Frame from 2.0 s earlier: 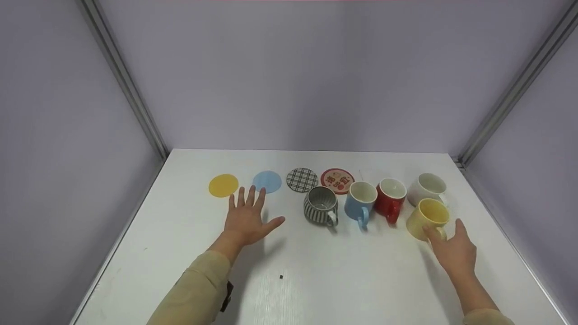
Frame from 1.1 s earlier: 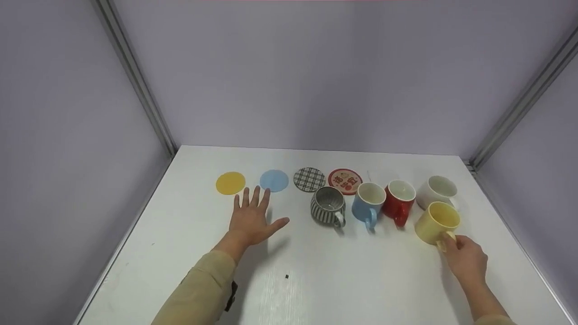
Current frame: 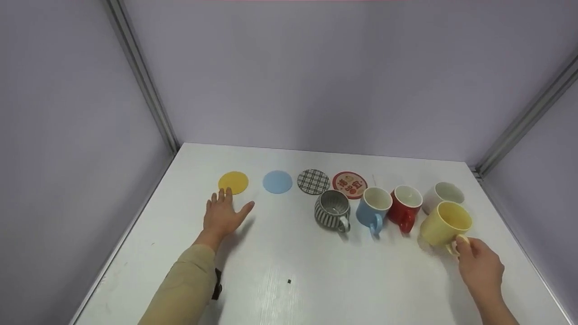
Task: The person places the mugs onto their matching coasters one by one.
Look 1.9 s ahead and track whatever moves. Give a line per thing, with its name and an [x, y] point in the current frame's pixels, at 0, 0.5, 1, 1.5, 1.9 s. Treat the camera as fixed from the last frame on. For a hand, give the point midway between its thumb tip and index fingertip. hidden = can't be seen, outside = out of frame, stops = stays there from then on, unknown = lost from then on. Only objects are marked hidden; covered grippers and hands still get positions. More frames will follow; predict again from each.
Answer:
yellow mug: [446, 224] [444, 216] [415, 198] [361, 183] [338, 180]
right hand: [461, 239] [457, 232] [427, 213] [375, 196] [351, 192]

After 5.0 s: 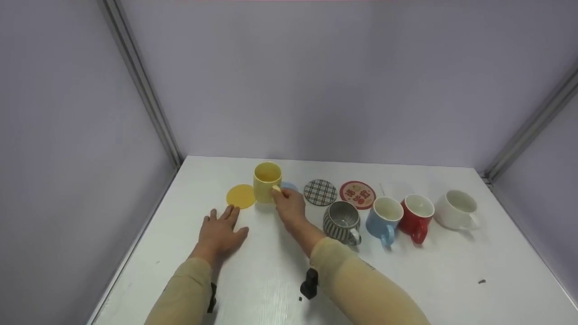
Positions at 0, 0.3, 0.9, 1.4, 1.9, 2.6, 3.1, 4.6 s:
yellow mug: [267, 182] [258, 180] [252, 181] [245, 183] [242, 183] stops
right hand: [271, 192] [264, 189] [257, 188] [249, 190] [247, 191] [246, 194] [244, 196] [241, 200]

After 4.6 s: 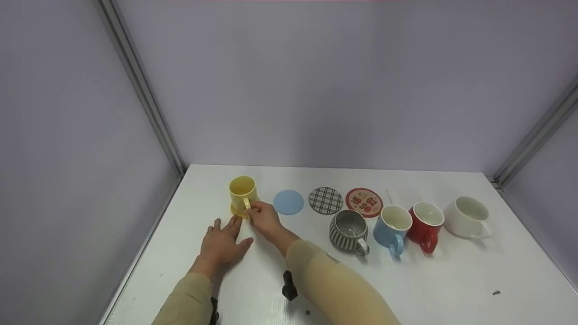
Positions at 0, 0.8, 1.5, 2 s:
right hand: [245, 210] [244, 210] [250, 206] [289, 194]

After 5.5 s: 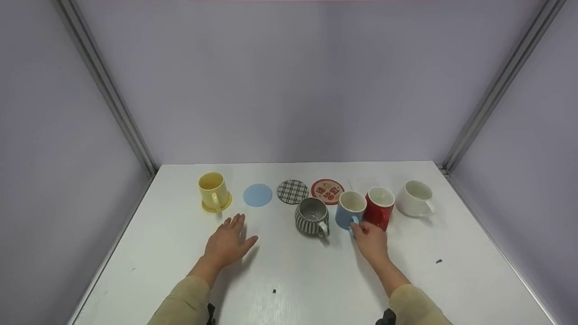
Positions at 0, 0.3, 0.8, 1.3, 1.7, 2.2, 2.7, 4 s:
light blue mug: [350, 210] [350, 210] [350, 210] [350, 210] [351, 212] [351, 212] [350, 213] [352, 193]
right hand: [352, 228] [352, 228] [352, 228] [352, 228] [353, 228] [355, 228] [355, 228] [360, 208]

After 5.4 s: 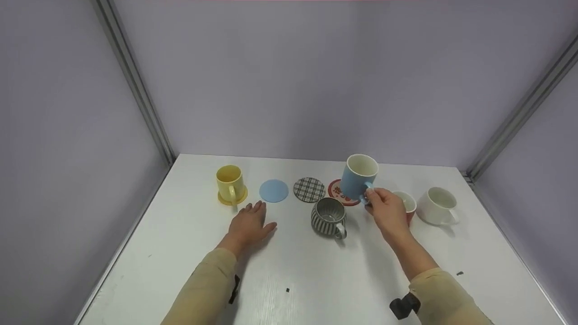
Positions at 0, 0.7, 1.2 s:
light blue mug: [359, 176] [340, 171] [330, 170]
right hand: [367, 191] [347, 185] [338, 183]

